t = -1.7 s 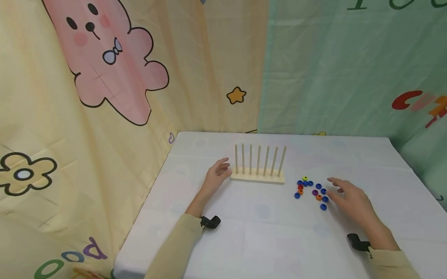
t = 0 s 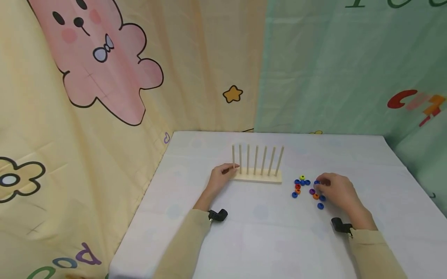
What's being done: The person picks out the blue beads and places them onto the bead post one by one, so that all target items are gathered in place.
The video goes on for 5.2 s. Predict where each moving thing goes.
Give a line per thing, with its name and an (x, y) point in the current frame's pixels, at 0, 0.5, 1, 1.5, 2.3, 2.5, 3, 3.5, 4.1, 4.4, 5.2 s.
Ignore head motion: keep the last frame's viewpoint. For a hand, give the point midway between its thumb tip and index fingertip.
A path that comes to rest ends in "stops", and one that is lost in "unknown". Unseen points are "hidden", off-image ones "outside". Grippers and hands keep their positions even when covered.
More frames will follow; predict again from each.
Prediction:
blue bead: (316, 183) (317, 177) (313, 170) (305, 154) (292, 146) (290, 146) (284, 147) (283, 148) (282, 150) (282, 151) (281, 153)
right hand: (316, 186) (316, 179) (312, 172) (303, 156) (290, 147) (288, 147) (283, 149) (282, 150) (281, 151) stops

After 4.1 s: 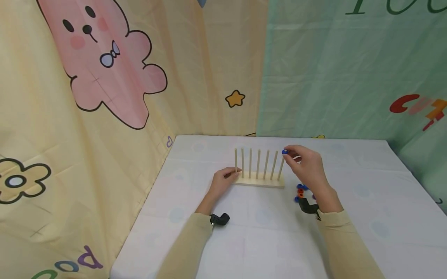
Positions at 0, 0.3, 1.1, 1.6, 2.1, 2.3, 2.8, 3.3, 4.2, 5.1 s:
blue bead: (285, 152) (284, 153) (284, 155) (283, 158) (283, 160) (282, 161) (282, 164) (281, 166) (280, 172) (278, 177)
right hand: (283, 154) (283, 154) (282, 156) (282, 159) (281, 161) (282, 162) (280, 165) (279, 168) (278, 175) (277, 180)

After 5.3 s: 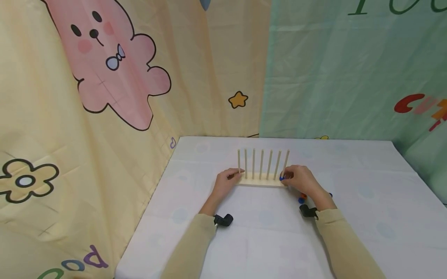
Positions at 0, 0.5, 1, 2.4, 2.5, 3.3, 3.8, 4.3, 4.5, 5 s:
blue bead: (301, 200) (301, 200) (301, 200) (301, 200) (301, 200) (300, 201) (299, 196) (300, 191) (299, 188) (297, 181)
right hand: (281, 182) (283, 180) (287, 176) (300, 199) (300, 200) (299, 203) (297, 200) (298, 195) (297, 192) (294, 184)

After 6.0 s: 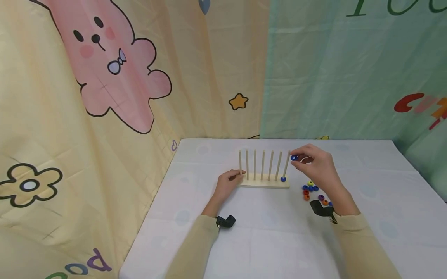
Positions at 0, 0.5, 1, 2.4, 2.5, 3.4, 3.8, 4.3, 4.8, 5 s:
blue bead: (294, 158) (292, 153) (290, 152) (289, 154) (289, 155) (287, 159) (286, 161) (286, 163) (286, 166) (285, 168)
right hand: (291, 160) (289, 153) (286, 152) (285, 155) (285, 155) (284, 160) (283, 162) (282, 165) (283, 167) (282, 169)

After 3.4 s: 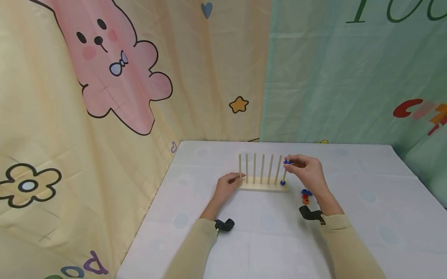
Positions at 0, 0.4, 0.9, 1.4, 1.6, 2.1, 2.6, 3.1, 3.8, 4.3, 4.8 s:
blue bead: (287, 162) (286, 165) (286, 167) (286, 169) (285, 171) (285, 174) (285, 177) (284, 179) stops
right hand: (284, 163) (283, 165) (282, 168) (283, 171) (282, 173) (282, 176) (281, 179) (281, 181) (286, 179) (296, 180) (303, 188)

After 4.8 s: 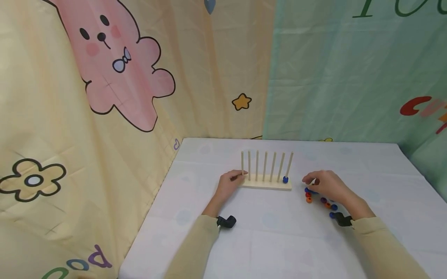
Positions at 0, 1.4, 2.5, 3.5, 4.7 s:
blue bead: (307, 190) (303, 185) (303, 177) (305, 164) (298, 150)
right hand: (305, 186) (301, 186) (301, 179) (302, 166) (295, 151)

